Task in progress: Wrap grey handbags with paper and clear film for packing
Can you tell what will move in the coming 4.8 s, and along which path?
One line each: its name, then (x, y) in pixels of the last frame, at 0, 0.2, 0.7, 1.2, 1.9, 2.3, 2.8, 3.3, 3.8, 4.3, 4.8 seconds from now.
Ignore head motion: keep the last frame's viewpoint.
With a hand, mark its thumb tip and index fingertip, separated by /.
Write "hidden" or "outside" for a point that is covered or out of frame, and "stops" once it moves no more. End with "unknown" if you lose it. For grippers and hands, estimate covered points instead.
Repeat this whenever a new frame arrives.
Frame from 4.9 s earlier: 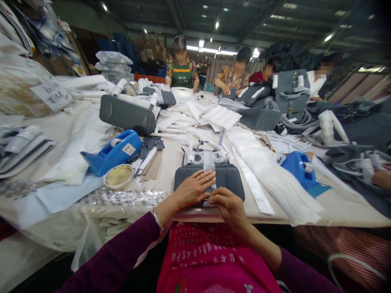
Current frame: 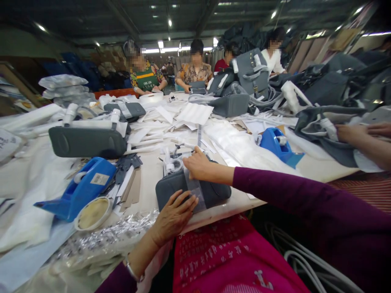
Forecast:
grey handbag with film band: (193, 187) (192, 184) (195, 184) (199, 184) (192, 195) (194, 190) (194, 190) (195, 200) (197, 200) (200, 196) (202, 191)
left hand: (191, 212)/(200, 202) (192, 212)/(200, 201) (191, 211)/(203, 202) (173, 190)/(167, 175) (160, 200)/(159, 189) (158, 171)/(161, 163) (151, 168)/(154, 162) (194, 177)/(198, 167) (202, 175)/(203, 162) (199, 175)/(202, 161) (196, 173)/(201, 165)
right hand: (189, 169)/(187, 165) (215, 148)/(213, 147) (320, 145)/(319, 143) (248, 151)/(244, 147) (221, 177)/(219, 167) (194, 160)/(193, 150) (199, 158)/(190, 148) (198, 154)/(194, 151) (207, 159)/(203, 156) (206, 159)/(202, 161) (205, 145)/(202, 145)

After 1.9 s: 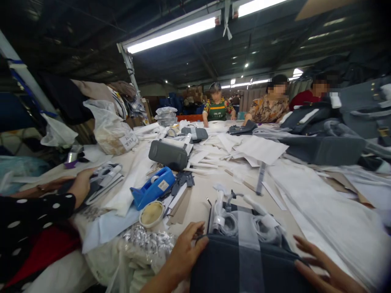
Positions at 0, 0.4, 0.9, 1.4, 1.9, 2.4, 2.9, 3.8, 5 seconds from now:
grey handbag with film band: (247, 260) (251, 254) (251, 254) (252, 272) (254, 275) (257, 270) (260, 265) (254, 257) (250, 257)
left hand: (207, 239)/(209, 224) (210, 201)/(215, 193) (204, 194)/(209, 188) (253, 233)/(261, 223) (265, 238)/(271, 220) (261, 235)/(268, 217) (256, 230)/(265, 221) (241, 204)/(245, 198) (249, 207)/(247, 196)
right hand: (297, 258)/(294, 237) (255, 208)/(254, 193) (262, 208)/(251, 189) (261, 202)/(255, 195) (276, 216)/(268, 208) (275, 217)/(267, 215) (276, 195)/(270, 192) (271, 195)/(259, 195) (267, 207)/(256, 193)

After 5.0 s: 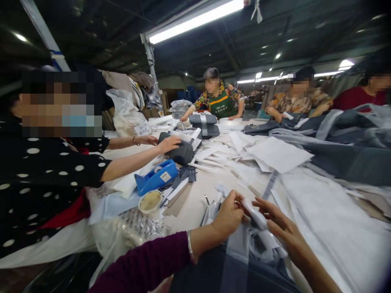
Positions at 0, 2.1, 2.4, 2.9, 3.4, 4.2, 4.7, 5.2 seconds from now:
grey handbag with film band: (238, 267) (231, 272) stops
brown hang tag with string: hidden hidden hidden hidden (175, 195) (180, 179) (160, 165) (241, 220)
left hand: (246, 214)/(246, 202) (180, 154)/(178, 154) (174, 144)/(174, 144) (162, 169)/(166, 171) (161, 223)/(164, 227) (168, 194)/(172, 195) (166, 156)/(166, 156) (222, 164)/(221, 162)
right hand: (266, 219)/(258, 201) (272, 212)/(269, 213) (271, 211)/(267, 213) (276, 210)/(270, 212) (277, 211)/(271, 212) (278, 211)/(271, 212) (279, 210)/(273, 210) (236, 196)/(231, 164)

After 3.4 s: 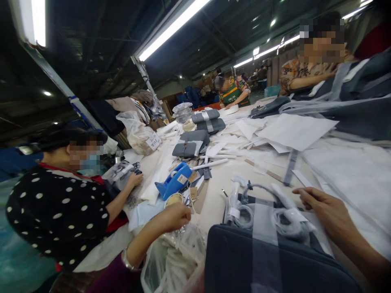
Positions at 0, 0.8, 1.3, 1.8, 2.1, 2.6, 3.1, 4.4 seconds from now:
grey handbag with film band: (266, 256) (266, 256) (266, 256) (266, 256) (266, 256) (266, 256) (274, 266) (272, 266)
brown hang tag with string: (193, 194) (195, 179) (173, 170) (248, 205) (277, 263) (368, 229) hidden hidden
left hand: (186, 221)/(189, 224) (187, 195)/(191, 195) (176, 160)/(176, 160) (220, 157)/(219, 156) (249, 173)/(253, 162) (286, 153)/(294, 150) (278, 201)/(266, 197) (271, 200)/(275, 202)
right hand: (300, 192)/(295, 194) (301, 191)/(295, 193) (303, 190)/(297, 191) (239, 183)/(230, 155) (255, 203)/(245, 187) (346, 184)/(347, 190) (295, 165)/(299, 169) (279, 195)/(272, 193)

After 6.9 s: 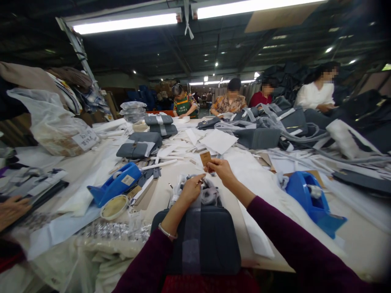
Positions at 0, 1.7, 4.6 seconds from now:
grey handbag with film band: (195, 232) (193, 222) (190, 202)
left hand: (201, 184)/(208, 175) (175, 218)/(177, 201) unknown
right hand: (208, 164)/(206, 166) (211, 216)/(201, 213) unknown

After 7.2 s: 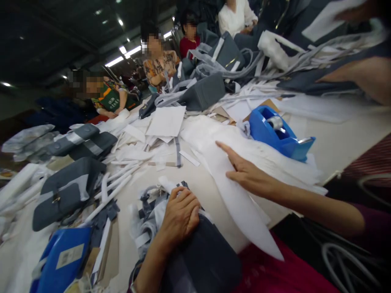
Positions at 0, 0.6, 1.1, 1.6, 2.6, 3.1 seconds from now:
grey handbag with film band: (192, 248) (196, 253) (200, 253) (196, 251) (198, 258) (198, 262)
white wrapping paper strip: (241, 203) (246, 240) (229, 233) (229, 233) (213, 216) hidden
left hand: (197, 207)/(200, 213) (195, 206)/(201, 213) (195, 204)/(200, 200) (197, 213)/(204, 216) (205, 215)/(212, 210) (188, 226)/(175, 209)
right hand: (229, 174)/(216, 144) (213, 214)/(188, 198) (196, 202)/(184, 182) (243, 240)/(225, 241) (229, 204)/(223, 200) (165, 260)/(141, 262)

